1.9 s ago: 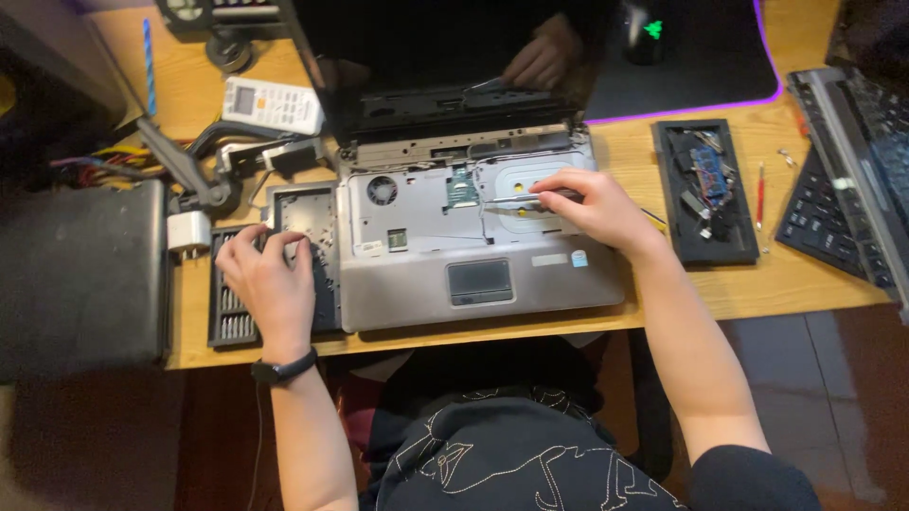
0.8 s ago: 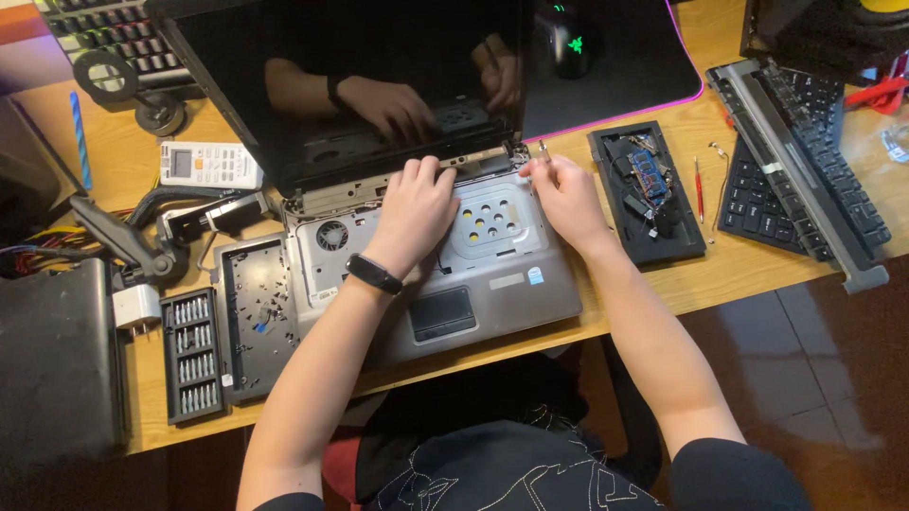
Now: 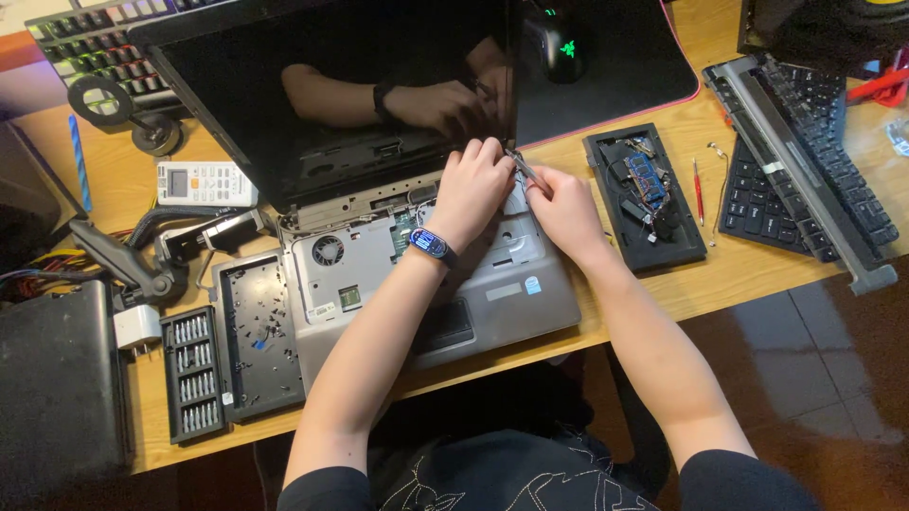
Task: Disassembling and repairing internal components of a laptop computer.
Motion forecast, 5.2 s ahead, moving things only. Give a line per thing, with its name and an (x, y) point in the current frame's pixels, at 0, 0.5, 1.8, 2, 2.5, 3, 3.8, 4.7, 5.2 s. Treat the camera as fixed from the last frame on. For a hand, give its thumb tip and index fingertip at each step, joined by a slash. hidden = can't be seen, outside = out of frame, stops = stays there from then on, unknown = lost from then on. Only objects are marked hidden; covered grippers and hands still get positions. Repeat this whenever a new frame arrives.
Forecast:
silver precision screwdriver: (528, 172) (527, 162) (572, 156) (507, 165) (325, 268) (153, 365) (151, 371) (163, 382) (163, 382)
left hand: (510, 180)/(504, 171) (513, 182)/(509, 165) (512, 187)/(506, 172) (518, 189)/(512, 187) (254, 323)/(250, 312) (176, 374)/(157, 357) (160, 383)/(141, 363) (405, 261)/(391, 223) (458, 205)/(455, 187)
right hand: (528, 182)/(525, 171) (529, 180)/(524, 177) (573, 165)/(579, 162) (522, 195)/(521, 187) (459, 272)/(455, 236) (473, 277)/(465, 253) (474, 275)/(467, 257) (499, 207)/(501, 176) (504, 190)/(510, 162)

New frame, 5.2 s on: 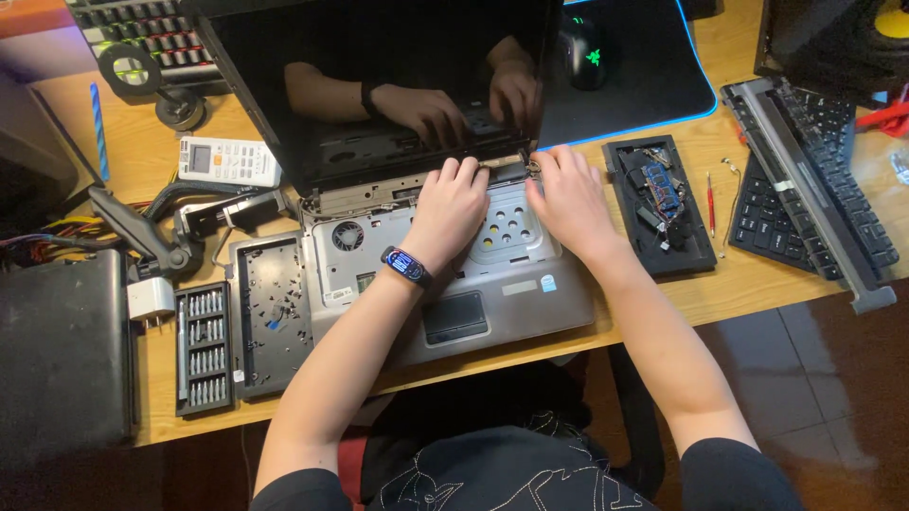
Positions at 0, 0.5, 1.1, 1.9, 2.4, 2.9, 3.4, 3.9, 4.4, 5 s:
black laptop speaker module: (504, 173) (504, 173) (497, 174) (502, 173) (497, 175) (495, 179) (488, 180) (474, 184) (467, 188) (462, 192)
left hand: (483, 197)/(481, 179) (455, 197)/(454, 179) (472, 192)/(467, 170) (480, 195)/(476, 174) (491, 191)/(478, 170) (497, 194)/(475, 172) (463, 196)/(463, 171) (453, 200)/(452, 181) (448, 200)/(444, 183) (436, 211)/(432, 202)
right hand: (528, 185)/(536, 158) (530, 183)/(534, 166) (532, 175)/(540, 171) (537, 170)/(545, 168) (514, 189)/(517, 169) (512, 195)/(520, 167) (511, 190)/(518, 164) (484, 197)/(478, 174) (474, 198)/(475, 178) (476, 197)/(463, 182)

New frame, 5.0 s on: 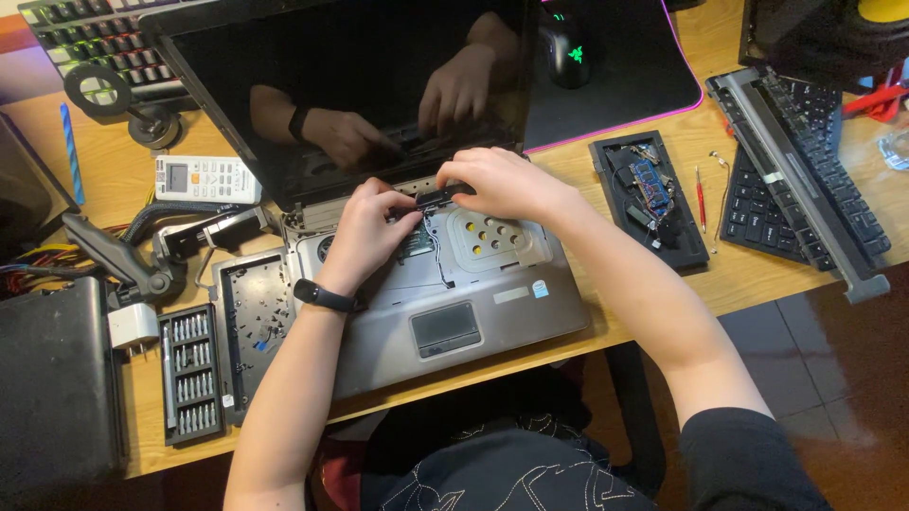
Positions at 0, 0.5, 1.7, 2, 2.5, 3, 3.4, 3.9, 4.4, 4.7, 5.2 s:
black laptop speaker module: (440, 197) (433, 203) (449, 210) (451, 210) (443, 219) (440, 211) stops
left hand: (417, 217)/(413, 207) (418, 219)/(413, 209) (415, 228)/(413, 220) (411, 227)/(408, 219) (412, 233)/(412, 217) (412, 230)/(408, 222) (411, 226)/(407, 216) (409, 224)/(405, 217) (402, 224)/(402, 216) (402, 225)/(402, 215) (409, 230)/(402, 224)
right hand: (457, 200)/(443, 186) (450, 204)/(443, 194) (460, 218)/(448, 202) (456, 216)/(448, 199) (443, 232)/(444, 205) (435, 217)/(429, 196) (439, 213)/(434, 193) (440, 212)/(436, 192) (443, 212)/(428, 185) (444, 211)/(429, 187) (438, 216)/(425, 194)

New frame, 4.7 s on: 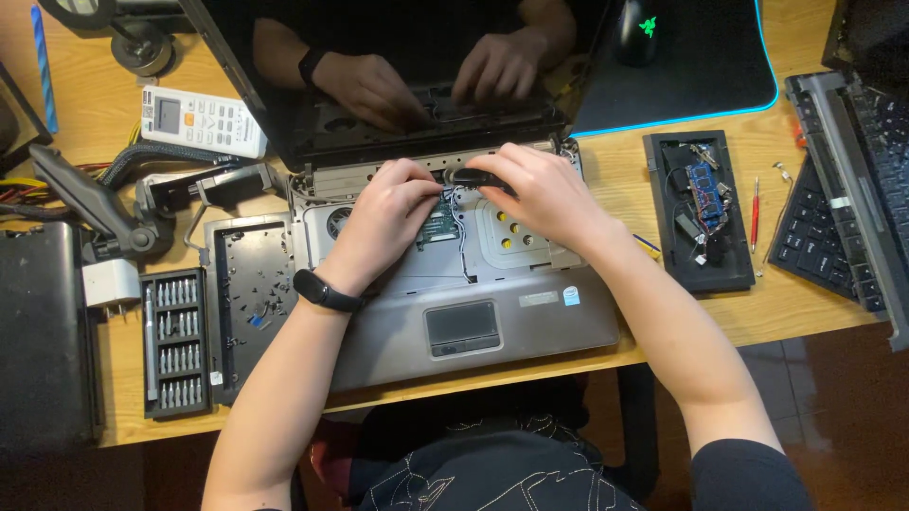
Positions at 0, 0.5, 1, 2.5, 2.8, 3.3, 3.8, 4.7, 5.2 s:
yellow-handled screwdriver: (648, 247) (648, 247) (648, 247) (648, 247) (630, 231) (650, 197) (524, 143) (524, 199) (522, 206)
left hand: (435, 202)/(436, 190) (441, 209)/(434, 201) (440, 205)/(433, 200) (436, 199)/(432, 191) (441, 200)/(436, 193) (444, 200)/(438, 193) (442, 202)/(436, 195) (444, 208)/(439, 195) (445, 223)/(451, 201)
right hand: (485, 191)/(473, 163) (477, 196)/(466, 170) (478, 198)/(471, 176) (544, 220)/(536, 195) (628, 238)/(634, 221) (643, 217)/(643, 192) (521, 185)/(519, 176) (488, 202)/(479, 199) (486, 208)/(479, 208)

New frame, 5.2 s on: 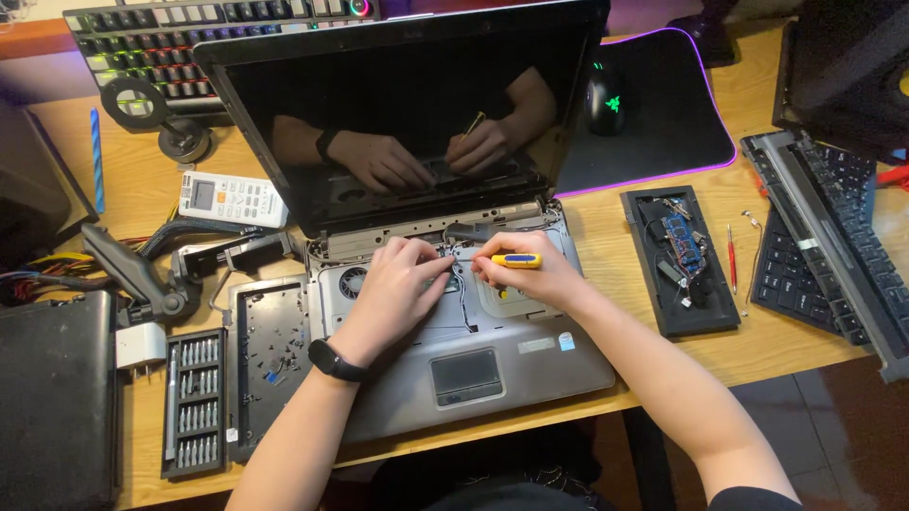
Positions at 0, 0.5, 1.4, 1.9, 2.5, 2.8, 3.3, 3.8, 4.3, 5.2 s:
left hand: (444, 280)/(449, 260) (441, 277)/(448, 259) (443, 291)/(451, 271) (431, 295)/(454, 274) (430, 293)/(450, 268) (433, 292)/(450, 266) (436, 291)/(448, 266) (426, 294)/(449, 266) (421, 292)/(442, 275) (426, 291)/(444, 279)

